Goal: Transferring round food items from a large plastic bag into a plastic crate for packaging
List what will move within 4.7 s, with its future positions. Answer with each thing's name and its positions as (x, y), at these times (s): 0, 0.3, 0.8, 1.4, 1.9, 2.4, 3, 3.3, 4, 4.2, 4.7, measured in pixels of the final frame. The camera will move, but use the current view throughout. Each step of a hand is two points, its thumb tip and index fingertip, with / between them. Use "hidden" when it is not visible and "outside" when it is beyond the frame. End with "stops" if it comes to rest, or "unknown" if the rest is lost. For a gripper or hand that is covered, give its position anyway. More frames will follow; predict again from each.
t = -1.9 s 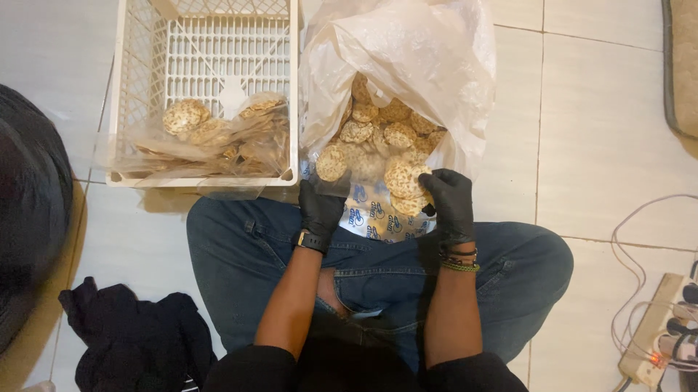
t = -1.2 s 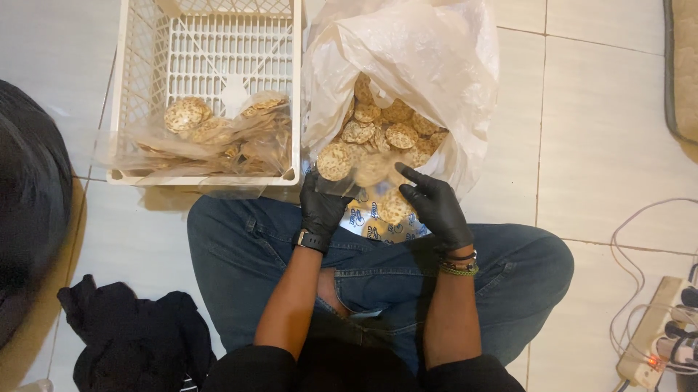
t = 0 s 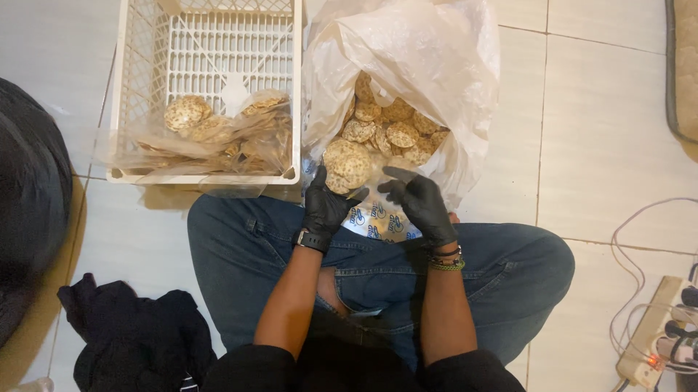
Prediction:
round speckled cracker: hidden hidden hidden (440, 155) (425, 160) (370, 179) (358, 181) (345, 181) stops
right hand: (389, 180)/(383, 165) (431, 160)/(435, 150) (382, 190)/(395, 162) (460, 161)/(463, 150) (447, 158)/(451, 152) (415, 158)/(387, 189) (385, 170)/(375, 169) (377, 176)/(368, 182) (389, 171)/(391, 162) (376, 176)/(381, 162) (416, 164)/(422, 162)

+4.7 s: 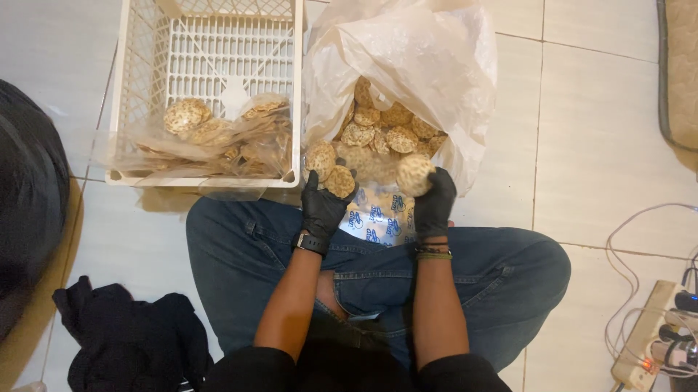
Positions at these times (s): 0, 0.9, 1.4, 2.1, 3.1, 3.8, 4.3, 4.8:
clear pouch of round crackers: (344, 172) (346, 172) (347, 173) (348, 170) (341, 163) (330, 163) (327, 162) (334, 163)
round speckled cracker: (414, 174) (378, 172) (358, 168) (362, 167) (337, 154) hidden hidden hidden
left hand: (313, 169)/(335, 165) (329, 165)/(340, 183) (327, 165)/(340, 182) (335, 172)/(345, 175) (318, 165)/(330, 174) (307, 167)/(323, 162) (306, 167)/(324, 162) (307, 172)/(327, 169)
right hand: (414, 168)/(419, 166) (394, 179)/(397, 173) (377, 186)/(377, 172) (378, 175)/(385, 160) (441, 162)/(427, 161) (369, 180)/(374, 153) (361, 168)/(360, 158) (377, 160)/(380, 157)

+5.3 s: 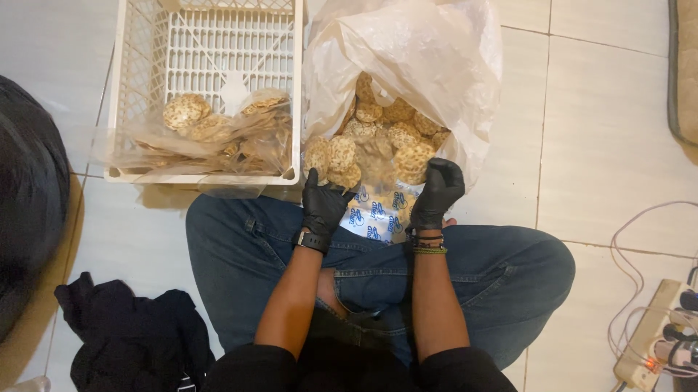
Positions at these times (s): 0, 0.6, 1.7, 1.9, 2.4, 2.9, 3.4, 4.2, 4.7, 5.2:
clear pouch of round crackers: (341, 162) (344, 165) (357, 181) (362, 201) (377, 185) (374, 194) (368, 198) (366, 205) (352, 192) (200, 79)
round speckled cracker: (412, 163) (356, 168) hidden hidden hidden hidden hidden hidden hidden hidden
left hand: (312, 164)/(337, 166) (317, 165)/(340, 172) (338, 172)/(348, 171) (349, 174)/(360, 175) (362, 177)/(359, 162) (370, 182)/(365, 169) (358, 175)/(357, 164) (343, 199)/(344, 176) (353, 186)/(348, 171) (145, 134)/(143, 122)
right hand: (427, 166)/(436, 164) (375, 177)/(374, 167) (377, 191)/(392, 140) (359, 200)/(355, 176) (393, 162)/(396, 156) (394, 158)/(387, 157) (375, 172)/(375, 163) (380, 182)/(380, 179) (358, 193)/(368, 162) (237, 80)/(260, 55)

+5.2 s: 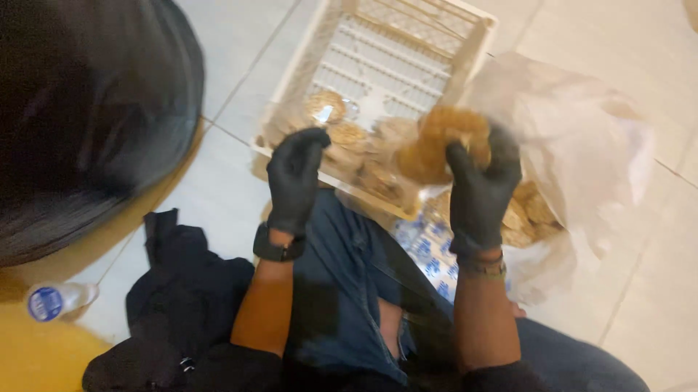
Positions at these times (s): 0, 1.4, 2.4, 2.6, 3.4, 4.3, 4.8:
white plastic crate: (376, 96) (376, 96) (403, 84) (385, 99) (360, 72) (347, 80) (347, 110)
clear pouch of round crackers: (442, 145) (335, 115) (345, 67) stops
left hand: (320, 146)/(325, 136) (310, 129)/(312, 123) (449, 211)/(441, 189) (428, 210)/(423, 195) (315, 188)/(323, 175) (329, 157)/(330, 144) (288, 165)/(285, 147)
right hand: (440, 138)/(471, 124) (332, 118)/(335, 97) (457, 171)/(462, 162) (438, 174)/(440, 167) (382, 156)/(385, 135) (421, 153)/(414, 137) (380, 202)/(380, 196)

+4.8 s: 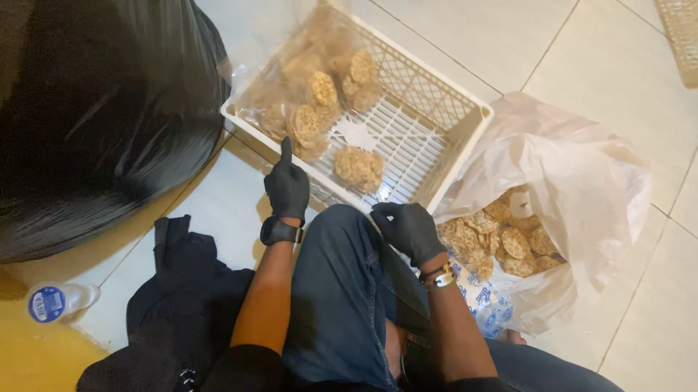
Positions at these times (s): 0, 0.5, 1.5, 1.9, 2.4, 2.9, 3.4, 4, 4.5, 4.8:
white plastic crate: (358, 118) (358, 120) (362, 120) (362, 120) (362, 120) (361, 115) (362, 112) (350, 105) stops
clear pouch of round crackers: (358, 169) (341, 173) (312, 142) (309, 137) (317, 138) stops
left hand: (291, 164)/(291, 146) (327, 160)/(321, 140) (293, 146)/(291, 137) (321, 153)/(285, 116) (318, 156)/(295, 131) (411, 242)/(400, 217) (415, 240)/(403, 228) (463, 257)/(467, 254) (447, 263)/(459, 245) (473, 286)/(488, 251)
right hand: (377, 211)/(377, 205) (344, 197)/(356, 166) (344, 175)/(347, 157) (328, 173)/(329, 145) (340, 175)/(334, 158) (431, 189)/(419, 176) (417, 196)/(410, 190) (489, 241)/(485, 231) (477, 284)/(490, 259) (472, 263)/(475, 256)

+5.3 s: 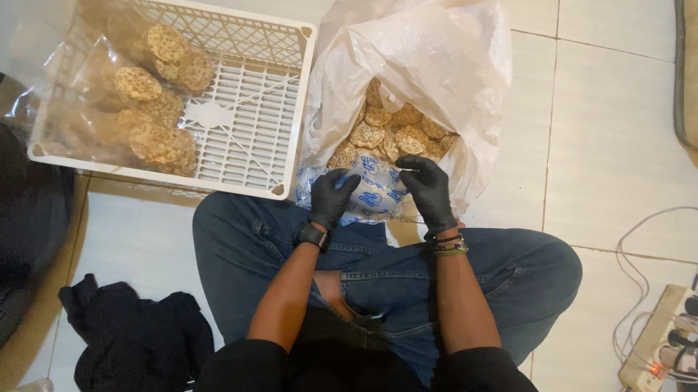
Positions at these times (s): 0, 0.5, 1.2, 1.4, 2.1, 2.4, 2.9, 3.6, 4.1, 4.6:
left hand: (358, 176)/(348, 174) (353, 172)/(353, 179) (361, 178)/(358, 193) (361, 178)/(358, 193) (355, 174)/(354, 192) (356, 175)/(354, 193) (358, 177)/(357, 192) (360, 175)/(357, 193) (365, 183)/(362, 192) (373, 187)/(368, 187)
right hand: (397, 172)/(402, 156) (393, 176)/(385, 171) (388, 169)/(388, 172) (394, 165)/(396, 168) (374, 182)/(384, 155) (380, 180)/(383, 170) (379, 180)/(385, 182) (381, 180)/(389, 185) (390, 172)/(392, 176) (399, 166)/(403, 169)

